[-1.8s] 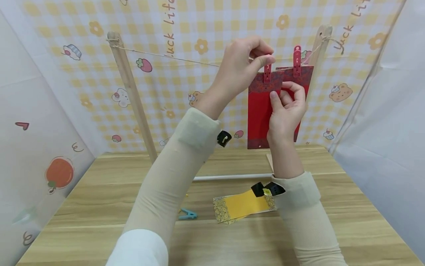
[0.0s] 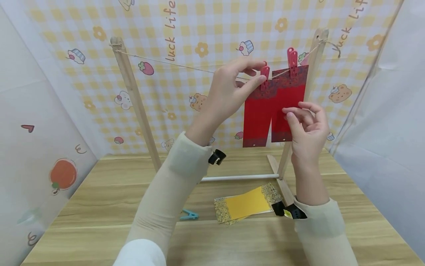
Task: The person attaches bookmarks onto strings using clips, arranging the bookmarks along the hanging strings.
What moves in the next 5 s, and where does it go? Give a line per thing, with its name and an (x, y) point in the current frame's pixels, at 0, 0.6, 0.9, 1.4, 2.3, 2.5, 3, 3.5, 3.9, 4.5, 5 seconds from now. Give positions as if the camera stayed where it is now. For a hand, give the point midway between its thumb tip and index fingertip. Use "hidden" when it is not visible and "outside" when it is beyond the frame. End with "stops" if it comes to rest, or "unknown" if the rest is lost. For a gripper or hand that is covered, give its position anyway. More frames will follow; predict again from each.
left hand: (264, 71) (247, 99) (230, 124) (202, 147) (175, 174) (170, 178) (170, 191) (172, 202) (172, 208) (167, 209) (169, 210)
right hand: (294, 106) (286, 128) (270, 143) (246, 163) (226, 198) (227, 202) (230, 209) (236, 210) (240, 209) stops

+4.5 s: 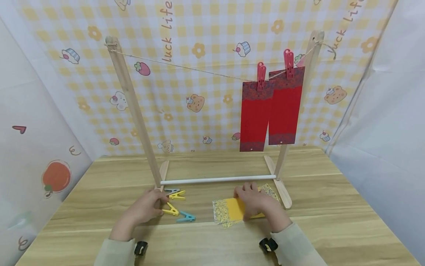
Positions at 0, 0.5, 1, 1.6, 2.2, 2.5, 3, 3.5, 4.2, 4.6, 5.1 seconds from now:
yellow bookmark: (238, 207) (238, 207) (240, 209) (243, 209) (243, 207) (241, 205) (239, 200) (238, 196) (236, 193) (233, 191) (229, 182)
yellow clip: (171, 211) (173, 210) (174, 208) (173, 205) (175, 203) (176, 202) (178, 200) (182, 198) (186, 194) (187, 190) (188, 185)
left hand: (163, 211) (165, 212) (166, 209) (168, 204) (171, 202) (172, 199) (174, 199) (177, 199) (182, 196) (183, 192) (184, 186)
right hand: (238, 212) (238, 211) (237, 206) (237, 203) (234, 201) (233, 200) (231, 196) (229, 194) (229, 191) (229, 189) (229, 180)

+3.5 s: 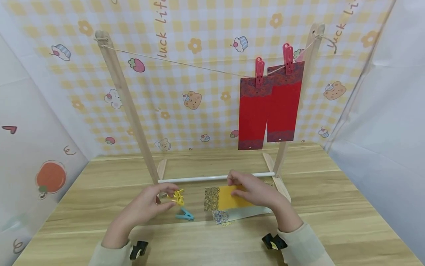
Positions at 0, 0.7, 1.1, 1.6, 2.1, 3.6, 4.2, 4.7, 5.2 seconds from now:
yellow bookmark: (236, 199) (235, 197) (234, 195) (229, 185) (223, 175) (231, 143) (235, 130) (233, 124) (233, 120)
yellow clip: (179, 199) (183, 195) (184, 191) (185, 186) (184, 174) (190, 116) (196, 100) (202, 84) (205, 76)
left hand: (175, 199) (180, 196) (181, 192) (181, 186) (178, 174) (186, 116) (192, 98) (196, 81) (201, 71)
right hand: (228, 193) (227, 191) (227, 188) (227, 180) (224, 170) (236, 133) (240, 119) (238, 112) (238, 108)

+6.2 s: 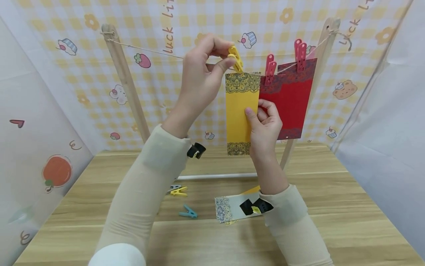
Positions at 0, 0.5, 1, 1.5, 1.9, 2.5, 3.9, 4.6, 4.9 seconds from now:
yellow clip: (236, 60) (239, 65) (238, 67) (240, 71) stops
left hand: (233, 52) (238, 56) (237, 57) (241, 62) (243, 60) (235, 66) (184, 152) (182, 172) (182, 181)
right hand: (249, 104) (249, 104) (248, 105) (248, 105) (247, 107) (250, 113) (235, 177) (229, 199) (230, 203)

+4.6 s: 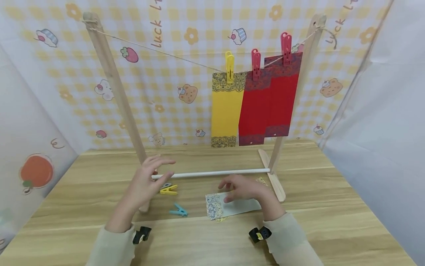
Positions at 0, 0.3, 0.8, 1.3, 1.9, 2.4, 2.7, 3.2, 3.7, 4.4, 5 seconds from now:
pale blue bookmark: (238, 205) (238, 205) (238, 205) (232, 208) (231, 213) (232, 212) (233, 213) (231, 208) (233, 211) stops
left hand: (171, 169) (171, 178) (174, 195) (175, 208) (173, 215) (170, 216) (168, 215) (171, 211) (174, 206) (175, 203) (177, 202)
right hand: (220, 196) (220, 200) (220, 206) (224, 209) (227, 210) (228, 209) (227, 208) (225, 201) (223, 198) (222, 197) (220, 196)

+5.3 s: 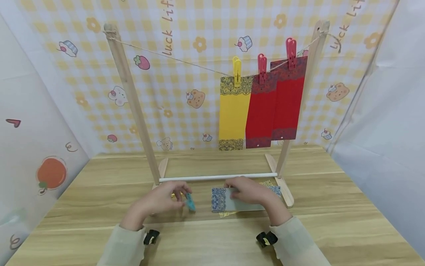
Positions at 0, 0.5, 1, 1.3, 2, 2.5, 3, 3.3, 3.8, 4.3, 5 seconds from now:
teal clip: (189, 202) (189, 195) (188, 190) (187, 188) (188, 181) (191, 179) (187, 172) (182, 160) (179, 133) (176, 109) (177, 79)
pale blue bookmark: (244, 204) (242, 203) (239, 200) (238, 199) (235, 198) (233, 194) (228, 183) (223, 172) (220, 160) (212, 147) (214, 132)
left hand: (185, 201) (184, 194) (183, 192) (183, 189) (184, 183) (185, 180) (181, 172) (175, 161) (171, 132) (169, 107) (169, 74)
right hand: (225, 196) (224, 195) (223, 193) (221, 192) (219, 193) (218, 188) (216, 175) (216, 160) (218, 147) (213, 134) (217, 113)

